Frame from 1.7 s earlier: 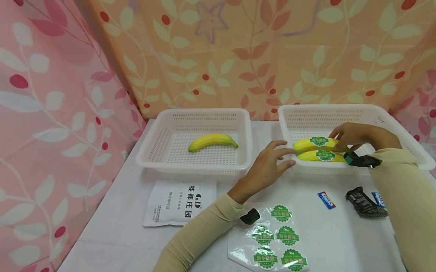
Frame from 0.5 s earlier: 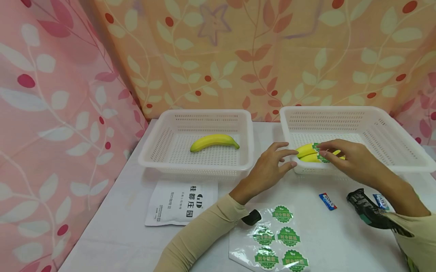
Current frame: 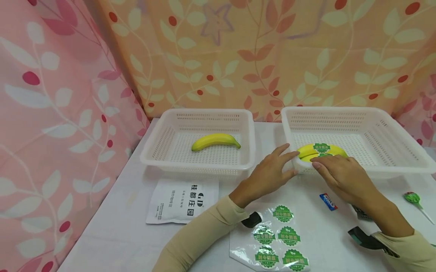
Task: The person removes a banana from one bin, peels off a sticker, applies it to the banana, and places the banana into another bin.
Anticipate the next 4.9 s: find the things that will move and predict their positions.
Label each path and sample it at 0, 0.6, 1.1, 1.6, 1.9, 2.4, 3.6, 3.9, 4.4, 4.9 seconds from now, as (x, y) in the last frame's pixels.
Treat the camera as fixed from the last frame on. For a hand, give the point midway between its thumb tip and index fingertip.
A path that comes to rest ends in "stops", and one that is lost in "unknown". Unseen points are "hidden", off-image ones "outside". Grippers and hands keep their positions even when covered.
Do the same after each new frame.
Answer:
yellow banana: (216, 140) (216, 140) (216, 140) (216, 140) (216, 140) (216, 140) (213, 142) (213, 144) (210, 133) (239, 131)
left hand: (299, 164) (253, 171) (227, 168) stops
right hand: (314, 166) (314, 166) (313, 166) (293, 155) (257, 142) (221, 135) (220, 141) (223, 146) (222, 138) (256, 138)

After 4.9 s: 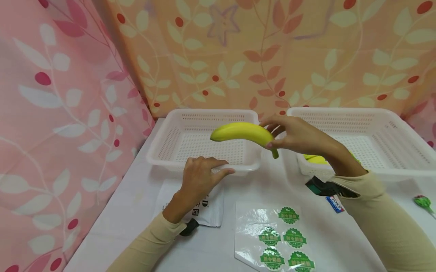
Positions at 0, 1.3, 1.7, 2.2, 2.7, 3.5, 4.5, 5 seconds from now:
yellow banana: (245, 131) (273, 184) stops
round green sticker: (289, 215) (289, 215) (289, 215) (288, 213) (283, 210) (283, 206) (280, 195) (274, 191)
left hand: (230, 169) (255, 189) (273, 214) (273, 217) (272, 212) (274, 206) (278, 197) (272, 192)
right hand: (262, 139) (286, 188) (286, 187) (286, 188) (287, 207) (285, 216) (286, 203) (280, 189)

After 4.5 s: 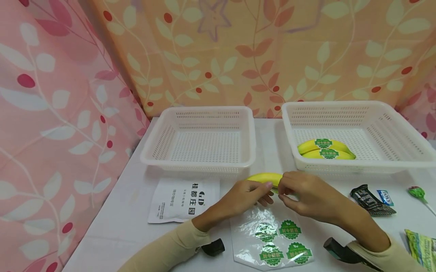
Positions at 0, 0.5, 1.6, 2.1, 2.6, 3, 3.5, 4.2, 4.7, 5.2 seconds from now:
yellow banana: (268, 179) (268, 179) (269, 187) (268, 188) (268, 188) (268, 190) (269, 190) (276, 193) (276, 189) (330, 178)
round green sticker: (275, 192) (269, 188) (267, 185) (265, 186) (266, 187) (266, 189) (266, 189) (269, 193) (273, 188) (331, 176)
left hand: (273, 193) (267, 189) (264, 186) (262, 187) (264, 188) (264, 191) (262, 190) (304, 163) (302, 157) (302, 157)
right hand: (281, 199) (275, 186) (273, 185) (271, 184) (266, 190) (266, 192) (272, 192) (281, 197) (288, 196) (350, 180)

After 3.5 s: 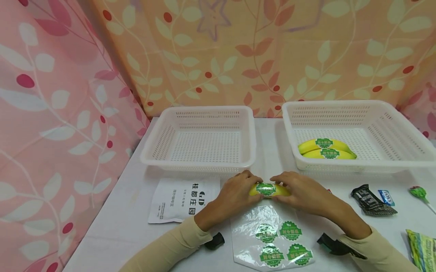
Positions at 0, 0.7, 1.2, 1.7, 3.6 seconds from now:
yellow banana: (269, 190) (277, 193) (276, 189) (330, 178) hidden
round green sticker: (266, 189) (270, 193) (274, 188) (332, 176) hidden
left hand: (263, 190) (305, 163) (302, 157) stops
right hand: (272, 192) (282, 197) (288, 196) (351, 180) unknown

